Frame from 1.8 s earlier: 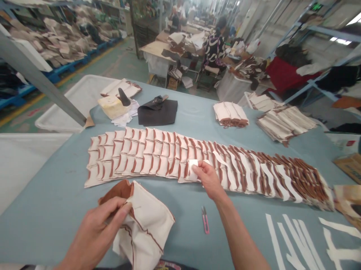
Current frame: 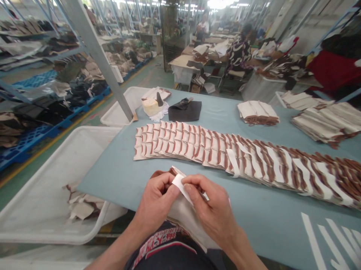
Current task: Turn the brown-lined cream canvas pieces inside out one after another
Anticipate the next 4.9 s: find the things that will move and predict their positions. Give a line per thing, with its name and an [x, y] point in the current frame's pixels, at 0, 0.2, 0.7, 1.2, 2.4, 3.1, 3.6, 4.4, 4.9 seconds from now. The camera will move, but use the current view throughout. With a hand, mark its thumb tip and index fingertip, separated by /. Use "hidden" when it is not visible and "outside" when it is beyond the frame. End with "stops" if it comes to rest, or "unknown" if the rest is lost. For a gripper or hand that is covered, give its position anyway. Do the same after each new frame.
brown-lined cream canvas piece: [182, 210] [183, 211] [187, 214] [180, 203] [181, 196] [178, 202] [180, 202] [182, 204] [184, 202]
white fabric strip: [183, 187] [187, 190] [196, 199] [197, 206] [193, 195] [189, 199] stops
left hand: [183, 185]/[177, 195] [185, 186]/[176, 197] [188, 189]/[185, 204] [185, 179]/[173, 199] [185, 173]/[171, 190] [182, 177]/[167, 196] [186, 180]/[170, 200] [186, 192]/[181, 194] [178, 191]/[180, 197]
right hand: [187, 185]/[181, 187] [189, 186]/[182, 188] [190, 184]/[189, 193] [196, 190]/[198, 204] [188, 180]/[193, 189] [185, 185]/[189, 193] [188, 188]/[194, 198] [185, 185]/[191, 193] [183, 184]/[190, 191]

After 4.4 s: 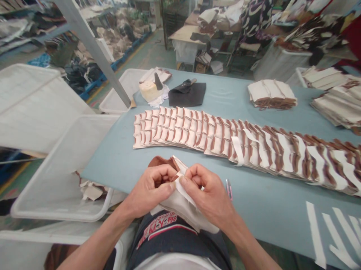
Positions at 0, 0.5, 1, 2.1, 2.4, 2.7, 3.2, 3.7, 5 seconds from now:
brown-lined cream canvas piece: [176, 200] [178, 197] [178, 201] [171, 254] [173, 250] [186, 254] [193, 266] outside [192, 249]
white fabric strip: [185, 194] [186, 193] [183, 198] [181, 249] [181, 247] [184, 251] [184, 253] [197, 266] [189, 236]
left hand: [180, 187]/[176, 187] [172, 184]/[174, 191] [173, 179]/[173, 184] [159, 210]/[167, 214] [160, 205]/[168, 211] [161, 207]/[175, 215] [168, 223]/[185, 214] [166, 212]/[182, 211] [169, 195]/[171, 204]
right hand: [180, 179]/[187, 187] [178, 177]/[186, 184] [182, 170]/[185, 180] [169, 207]/[191, 207] [181, 199]/[193, 208] [181, 207]/[194, 211] [181, 203]/[180, 212] [186, 226]/[199, 229] [183, 201]/[184, 208]

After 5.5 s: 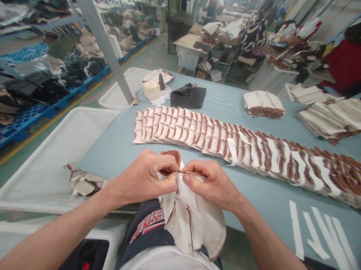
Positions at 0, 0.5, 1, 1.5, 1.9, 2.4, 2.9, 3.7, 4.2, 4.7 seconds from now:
brown-lined cream canvas piece: [191, 211] [189, 208] [189, 209] [188, 208] [186, 207] [186, 205] [183, 201] [188, 199] [185, 199] [184, 200]
left hand: [171, 172]/[173, 181] [171, 171]/[173, 179] [173, 172]/[171, 181] [176, 178]/[178, 184] [174, 181]/[179, 187] [173, 182]/[182, 185] [185, 178]/[174, 191] [177, 179]/[170, 191] [184, 181]/[173, 190] [178, 180]/[168, 189]
right hand: [186, 177]/[185, 183] [185, 178]/[184, 184] [183, 180]/[185, 187] [189, 183]/[189, 189] [188, 184]/[189, 188] [190, 184]/[193, 188] [191, 182]/[191, 187] [185, 181]/[193, 192] [185, 177]/[192, 190] [189, 180]/[190, 190]

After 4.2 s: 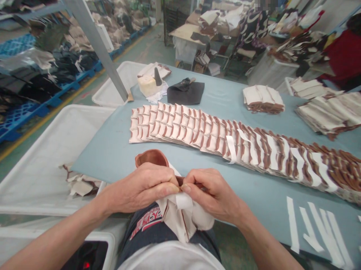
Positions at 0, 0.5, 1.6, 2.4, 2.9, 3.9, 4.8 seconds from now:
brown-lined cream canvas piece: [182, 208] [180, 209] [185, 192] [181, 187] [176, 200] [175, 230] [176, 233]
white fabric strip: [184, 202] [181, 202] [170, 199] [161, 187] hidden hidden hidden
left hand: [181, 191]/[169, 198] [174, 188]/[163, 196] [172, 173]/[154, 185] [176, 166]/[175, 175] [171, 173]/[171, 181] [171, 195]/[162, 212] [173, 209]/[171, 214]
right hand: [182, 184]/[190, 198] [186, 186]/[187, 197] [199, 179]/[201, 179] [188, 169]/[192, 173] [179, 181]/[189, 181] [183, 199]/[185, 201] [180, 202]/[185, 205]

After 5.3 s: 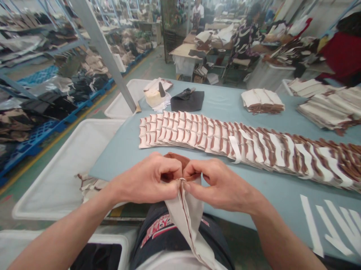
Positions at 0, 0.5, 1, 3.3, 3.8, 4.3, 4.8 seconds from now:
brown-lined cream canvas piece: [185, 207] [190, 212] [192, 210] hidden hidden hidden [191, 148]
white fabric strip: [235, 149] [235, 149] [235, 149] [235, 149] [232, 137] [233, 141] [199, 150]
small white tape backing paper: hidden hidden [183, 164] [172, 157] stops
left hand: [174, 184]/[170, 191] [180, 178]/[182, 186] [175, 183]/[193, 189] unknown
right hand: [186, 183]/[188, 185] [195, 186]/[200, 190] [194, 187]/[196, 192] [204, 145]/[204, 139] [235, 137]/[239, 136] [229, 134]/[231, 138] [202, 133]/[200, 148]

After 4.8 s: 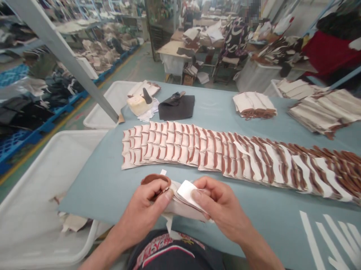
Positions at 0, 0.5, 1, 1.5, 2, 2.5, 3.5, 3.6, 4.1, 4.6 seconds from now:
brown-lined cream canvas piece: [177, 204] [160, 246] outside [162, 269] [152, 265] outside [154, 265] [155, 264] [155, 256] [156, 261]
white fabric strip: [170, 227] outside outside outside outside outside outside outside outside outside
white fabric strip: [189, 194] [176, 218] [173, 229] [189, 236] [180, 260] [173, 242] [170, 233] [170, 232] [169, 236] [168, 239]
left hand: [172, 189]/[164, 204] [161, 220]/[157, 237] [160, 245]/[155, 260] [165, 243]/[156, 263] [156, 225]/[160, 246] [156, 235]/[143, 260] [156, 228]/[141, 254] [155, 225]/[143, 253] [157, 246]/[161, 248] [151, 240]/[160, 248]
right hand: [190, 191]/[190, 200] [169, 223]/[175, 231] [173, 235]/[170, 244] [171, 242]/[175, 251] [171, 262]/outside [166, 244]/[174, 251] [162, 232]/[172, 239] [162, 231]/[172, 237] [162, 233]/[172, 241] [159, 235]/[170, 243]

